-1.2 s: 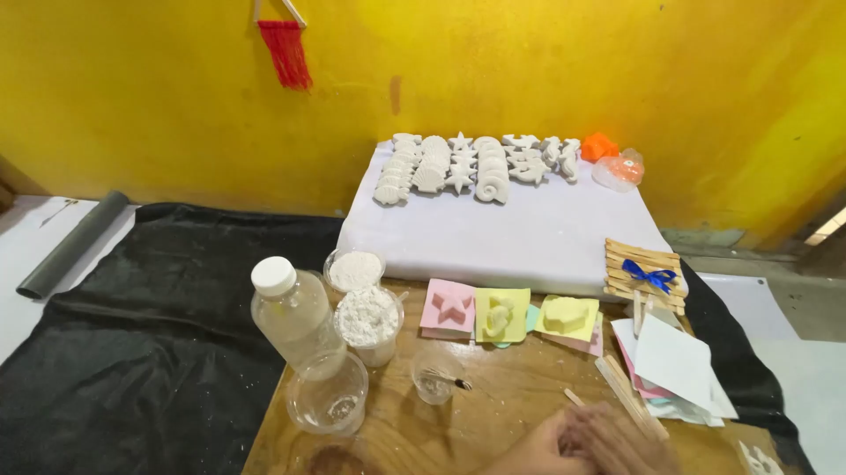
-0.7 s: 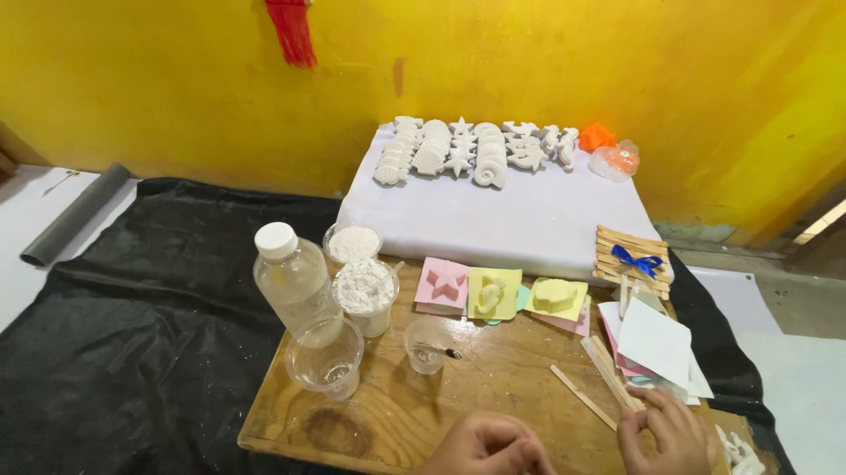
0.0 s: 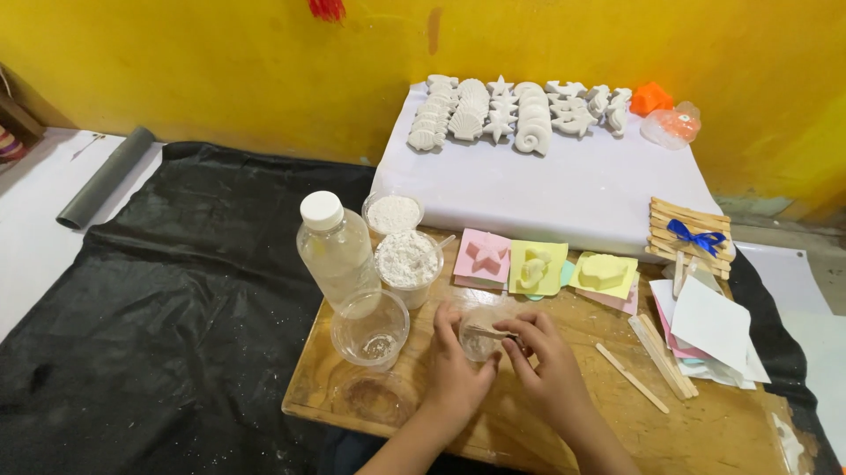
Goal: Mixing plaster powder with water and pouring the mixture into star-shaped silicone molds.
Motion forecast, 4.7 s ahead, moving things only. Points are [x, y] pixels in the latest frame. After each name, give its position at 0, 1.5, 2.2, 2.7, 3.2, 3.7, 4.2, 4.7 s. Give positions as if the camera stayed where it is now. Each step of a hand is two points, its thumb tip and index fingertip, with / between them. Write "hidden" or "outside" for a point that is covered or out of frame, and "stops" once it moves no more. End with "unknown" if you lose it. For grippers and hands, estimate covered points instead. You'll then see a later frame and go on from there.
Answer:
small clear mixing cup: [480, 336] [489, 366] stops
mini metal whisk: [494, 332] [505, 358] stops
plastic cup of plaster powder: [408, 267] [408, 267] [410, 268] [420, 282] stops
clear plastic spoon: [443, 245] [443, 245] [440, 249] [453, 259] [441, 266] [441, 252] [439, 229] [440, 239]
left hand: [501, 356]/[448, 304] [437, 421]/[371, 419] [449, 420]/[419, 406] [476, 363]/[409, 320] [464, 317]/[391, 286] [449, 302]/[400, 275] [455, 357]/[394, 315] [525, 381]/[461, 328]
right hand: [504, 344]/[495, 329] [442, 309]/[457, 226] [414, 302]/[432, 226] [432, 312]/[439, 243] [455, 255]/[441, 266] [455, 238]/[447, 250] [485, 202]/[468, 216] [492, 224]/[476, 238]

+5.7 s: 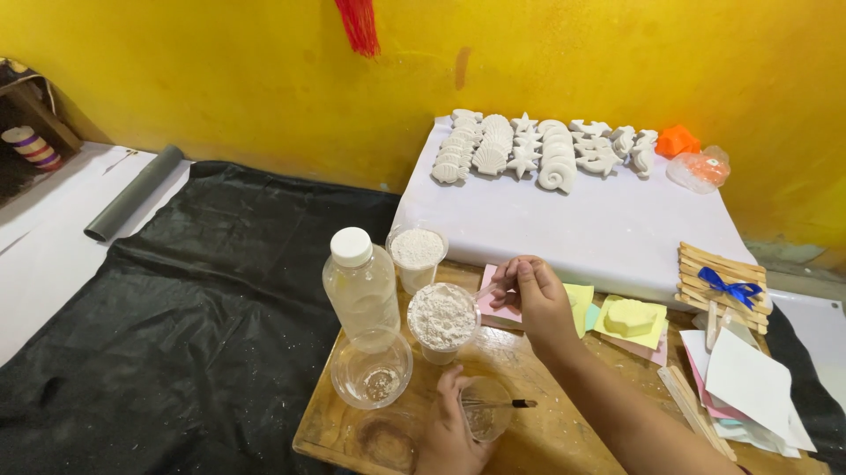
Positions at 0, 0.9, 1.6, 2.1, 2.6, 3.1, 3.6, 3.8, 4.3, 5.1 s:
mini metal whisk: [501, 404] [498, 401] [503, 402] [486, 398] [495, 390] [492, 388] [491, 389] [490, 391] [495, 393] [488, 395]
clear plastic spoon: [480, 296] [475, 302] [519, 383] [499, 401] [481, 294] [471, 303] [473, 297] [472, 295] [476, 297] [502, 390]
left hand: [506, 430]/[457, 368] [494, 433]/[453, 370] [503, 432]/[452, 371] [493, 430]/[457, 377] [491, 428]/[435, 369] [495, 422]/[421, 353] [494, 423]/[428, 365] [495, 429]/[424, 356] [493, 427]/[454, 375] [494, 431]/[440, 375]
right hand: [523, 263]/[509, 276] [534, 272]/[522, 281] [566, 339]/[554, 354] [534, 408]/[526, 420] [530, 290]/[511, 302] [514, 276]/[499, 288] [511, 262]/[500, 275] [516, 260]/[504, 272] [535, 264]/[522, 273] [547, 391]/[533, 405]

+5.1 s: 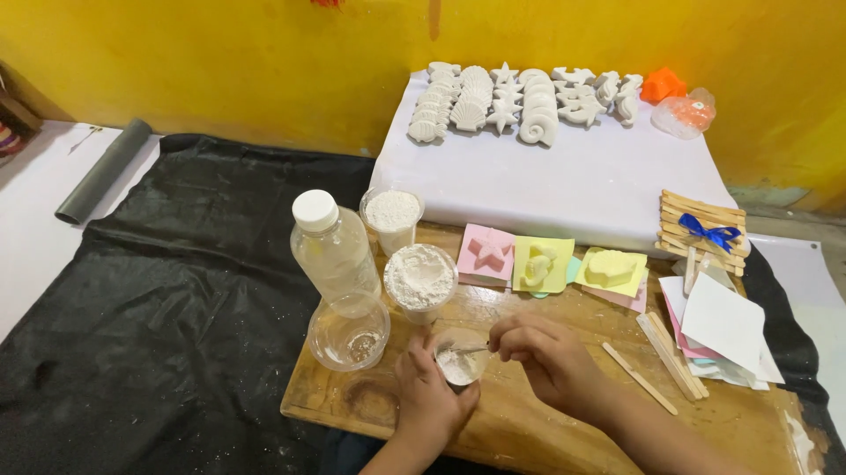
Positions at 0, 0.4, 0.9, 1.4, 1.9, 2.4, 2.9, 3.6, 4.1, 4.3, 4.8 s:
small clear mixing cup: [460, 358] [456, 359] [459, 360] [459, 360] [462, 360] [461, 361] [463, 355] [462, 357] [474, 360] [493, 367] [486, 374]
mini metal whisk: [469, 350] [471, 339] [472, 342] [472, 342] [466, 345] [472, 343] [479, 342] [479, 343] [489, 344] [501, 345] [490, 362]
clear plastic spoon: [477, 343] [468, 361] [460, 300] [451, 268] [439, 285] [454, 267] [473, 277] [484, 369] [487, 294] [445, 262] [436, 252]
left hand: [478, 383]/[423, 333] [477, 377]/[424, 331] [478, 384]/[424, 330] [479, 381]/[417, 325] [477, 383]/[415, 316] [486, 382]/[424, 326] [473, 379]/[424, 318] [478, 384]/[428, 328] [487, 388]/[445, 327] [501, 397]/[461, 331] [285, 389]/[258, 373]
right hand: [521, 341]/[509, 356] [501, 366]/[498, 377] [514, 303]/[493, 309] [515, 265]/[496, 276] [480, 272]/[466, 281] [519, 247]/[503, 255] [547, 259]/[530, 267] [523, 381]/[513, 389] [553, 282]/[533, 295] [491, 241]/[473, 255] [440, 225]/[436, 214]

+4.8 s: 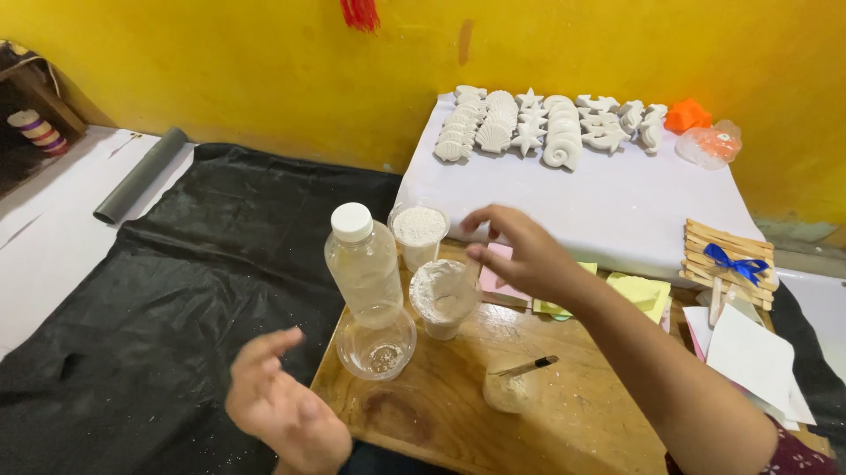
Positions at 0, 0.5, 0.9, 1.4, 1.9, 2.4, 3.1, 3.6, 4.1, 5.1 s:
clear plastic water bottle: [365, 270] [362, 279] [346, 275] [346, 161] [621, 152] [604, 249] [360, 371] [362, 373] [362, 364] [349, 355]
white bottle cap: [352, 222] [340, 224] [324, 216] [366, 33] [519, 58] [722, 92] [339, 323] [343, 335] [335, 332] [566, 391]
large empty clear plastic cup: [375, 343] [375, 343] [375, 343] [365, 318] [378, 283] stops
left hand: [318, 391]/[292, 375] [363, 291]/[333, 238] [347, 272]/[317, 221] [393, 342]/[345, 308] [409, 313]/[339, 266] [369, 394]/[313, 310] [396, 379]/[327, 317] [391, 385]/[332, 315] [393, 392]/[331, 312] [391, 394]/[327, 342]
right hand: [469, 243]/[464, 232] [335, 247]/[342, 209] [319, 228]/[328, 196] [326, 65]/[412, 51] outside [629, 129]/[679, 66] [312, 360]/[363, 312] [334, 366]/[344, 325] [388, 314]/[313, 362] [566, 406]/[578, 382]

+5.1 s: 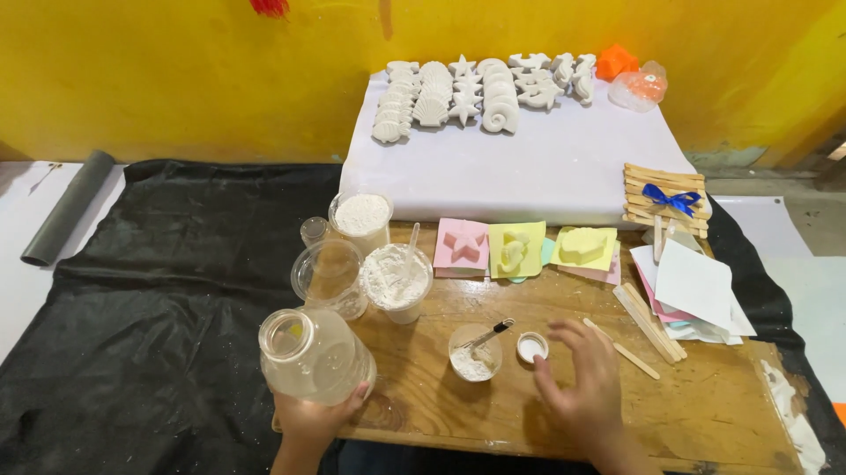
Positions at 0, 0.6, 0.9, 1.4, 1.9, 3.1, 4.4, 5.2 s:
clear plastic water bottle: [317, 358] [339, 395] [367, 414] [393, 411] [402, 405] [401, 403] [333, 400] [315, 362]
white bottle cap: [531, 348] [531, 348] [531, 348] [531, 348] [531, 348] [531, 348] [531, 348] [553, 284]
left hand: [366, 388]/[291, 349] [343, 431]/[300, 366] [358, 448]/[332, 371] outside/[368, 367] outside/[380, 358] [375, 474]/[383, 354] [378, 423]/[312, 366] [362, 387]/[268, 359]
right hand: [532, 367]/[541, 342] [347, 462]/[376, 363] [378, 452]/[394, 369] [404, 452]/[410, 384] [414, 438]/[412, 390] [413, 432]/[410, 389] [403, 469]/[396, 384] [529, 297]/[527, 275]

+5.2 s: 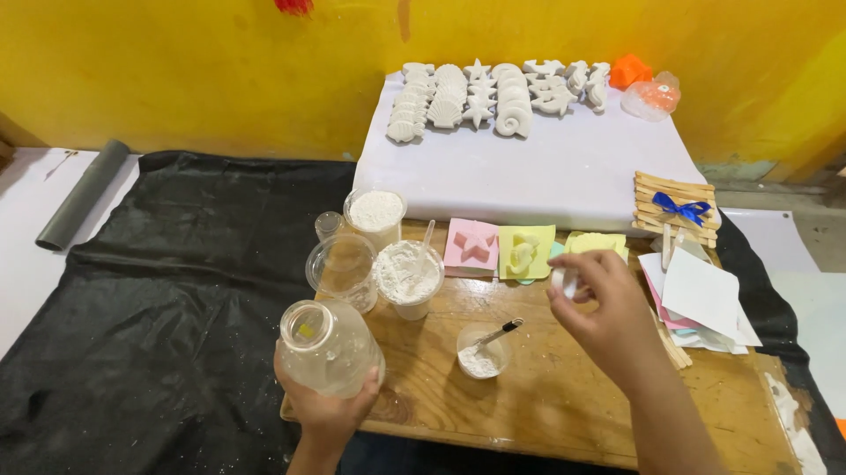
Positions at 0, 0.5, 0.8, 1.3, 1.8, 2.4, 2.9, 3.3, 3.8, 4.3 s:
mini metal whisk: [496, 335] [496, 335] [496, 335] [496, 335] [496, 335] [496, 335] [487, 343] [492, 340] [509, 359] [495, 345]
clear plastic water bottle: [330, 350] [332, 357] [335, 357] [337, 354] [338, 352] [313, 363] [336, 342] stops
white bottle cap: [568, 281] [302, 315] [303, 314] [302, 320] [305, 310] stops
left hand: [375, 376]/[286, 345] [382, 372]/[290, 340] [379, 369]/[289, 338] [375, 373]/[291, 329] [375, 370]/[289, 330] [382, 371]/[288, 336] [468, 407]/[422, 373] [516, 370]/[478, 319] [511, 378]/[481, 321] [516, 374]/[488, 328]
right hand: [545, 292]/[544, 271] [306, 344]/[308, 313] [303, 350]/[301, 304] [334, 332]/[301, 319] [306, 346]/[297, 290] [291, 336]/[324, 302] [486, 339]/[514, 315] [529, 327]/[513, 333] [547, 343]/[521, 346] [538, 328]/[509, 334]

